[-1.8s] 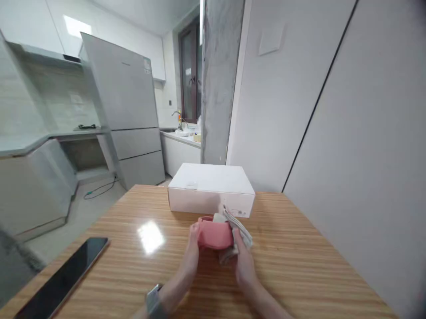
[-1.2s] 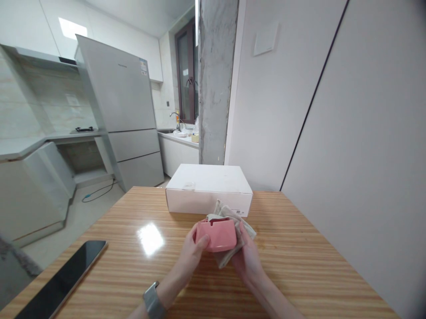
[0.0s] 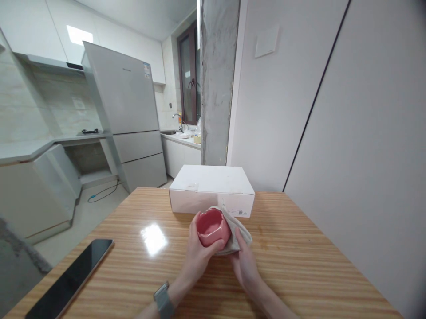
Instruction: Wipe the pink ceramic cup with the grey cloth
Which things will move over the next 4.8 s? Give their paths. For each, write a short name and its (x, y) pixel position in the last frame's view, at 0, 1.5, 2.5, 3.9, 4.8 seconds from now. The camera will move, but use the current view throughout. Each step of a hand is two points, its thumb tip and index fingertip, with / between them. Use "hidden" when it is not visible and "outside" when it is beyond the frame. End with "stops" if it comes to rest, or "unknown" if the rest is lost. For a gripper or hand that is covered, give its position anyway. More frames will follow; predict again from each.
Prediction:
pink ceramic cup: (213, 229) (215, 233) (225, 246) (214, 237) (216, 235)
grey cloth: (236, 230) (237, 229) (235, 219) (235, 231) (239, 228)
left hand: (221, 240)/(202, 213) (221, 240)/(199, 212) (232, 275)/(218, 223) (220, 244)/(203, 215) (222, 248)/(204, 214)

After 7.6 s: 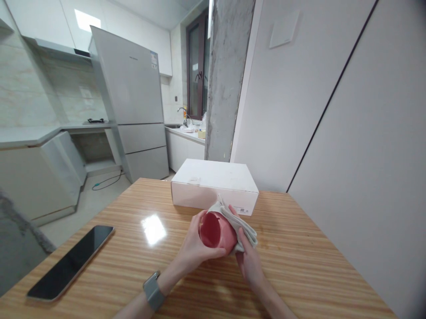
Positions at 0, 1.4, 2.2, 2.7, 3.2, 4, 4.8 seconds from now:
grey cloth: (239, 227) (236, 227) (225, 228) (240, 227) (231, 226) (231, 226) (227, 225)
left hand: (224, 250)/(208, 212) (223, 248)/(214, 214) (215, 231)/(206, 213) (222, 257)/(213, 215) (218, 236)/(206, 210) (217, 234)/(204, 213) (218, 235)/(208, 220)
right hand: (238, 225)/(234, 210) (236, 230)/(234, 213) (229, 240)/(227, 222) (243, 224)/(235, 211) (234, 233)/(233, 215) (233, 234)/(229, 218) (228, 242)/(225, 225)

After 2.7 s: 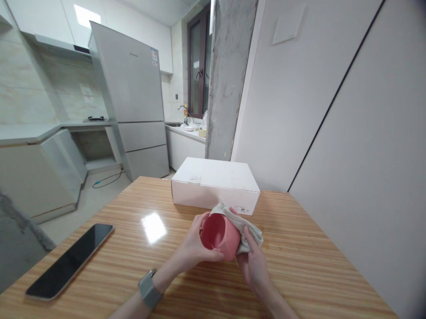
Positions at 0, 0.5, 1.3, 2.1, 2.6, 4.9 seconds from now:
pink ceramic cup: (220, 236) (217, 236) (216, 235) (214, 234) (214, 227) (278, 246)
grey cloth: (242, 227) (232, 227) (232, 226) (228, 225) (248, 226) hidden
left hand: (223, 257)/(214, 214) (218, 236)/(206, 210) (217, 234)/(205, 212) (219, 235)/(209, 220) (202, 214)/(219, 222) (288, 262)/(272, 220)
right hand: (244, 225)/(236, 211) (235, 233)/(234, 215) (234, 235)/(230, 218) (229, 242)/(226, 225) (249, 225)/(243, 215) unknown

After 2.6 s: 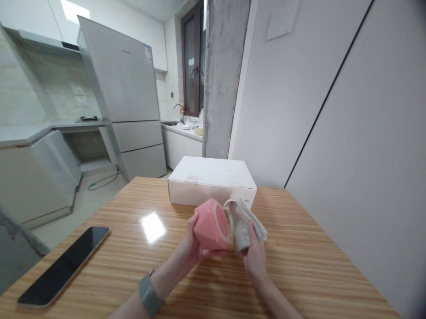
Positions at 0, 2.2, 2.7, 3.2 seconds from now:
pink ceramic cup: (212, 225) (275, 241) (288, 239) (284, 241)
left hand: (199, 213)/(217, 219) (284, 257)/(269, 216) (306, 252)/(284, 218) (247, 259)/(251, 248)

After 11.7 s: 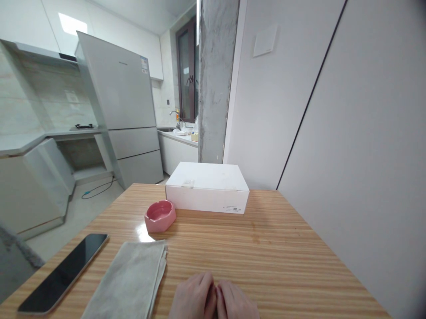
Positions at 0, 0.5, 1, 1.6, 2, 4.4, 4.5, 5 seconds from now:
pink ceramic cup: (160, 216) (160, 216) (160, 216) (165, 214) (202, 218) (210, 220) (211, 221) (213, 246)
grey cloth: (130, 279) (130, 279) (130, 279) (130, 279) (130, 279) (248, 211) (242, 212) (228, 222)
left hand: (208, 287)/(212, 294) (209, 287)/(211, 295) (206, 301)/(213, 298) (170, 221)/(159, 199) (206, 232)/(202, 203) (218, 233)/(205, 205) (218, 233)/(205, 205) (207, 216)/(220, 222)

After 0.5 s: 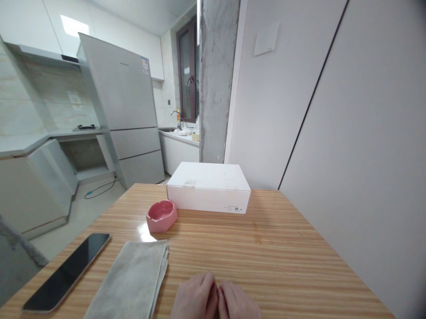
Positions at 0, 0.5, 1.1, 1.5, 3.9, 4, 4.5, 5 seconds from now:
pink ceramic cup: (162, 216) (162, 216) (165, 213) (202, 218) (211, 220) (212, 221) (214, 247) (200, 247)
grey cloth: (132, 279) (132, 279) (132, 279) (132, 279) (249, 212) (243, 212) (229, 222) (216, 232)
left hand: (210, 287)/(212, 295) (208, 301)/(215, 298) (171, 221)/(159, 199) (207, 232)/(203, 203) (219, 233)/(206, 205) (219, 233)/(206, 205) (208, 216)/(221, 222) (206, 218)/(217, 230)

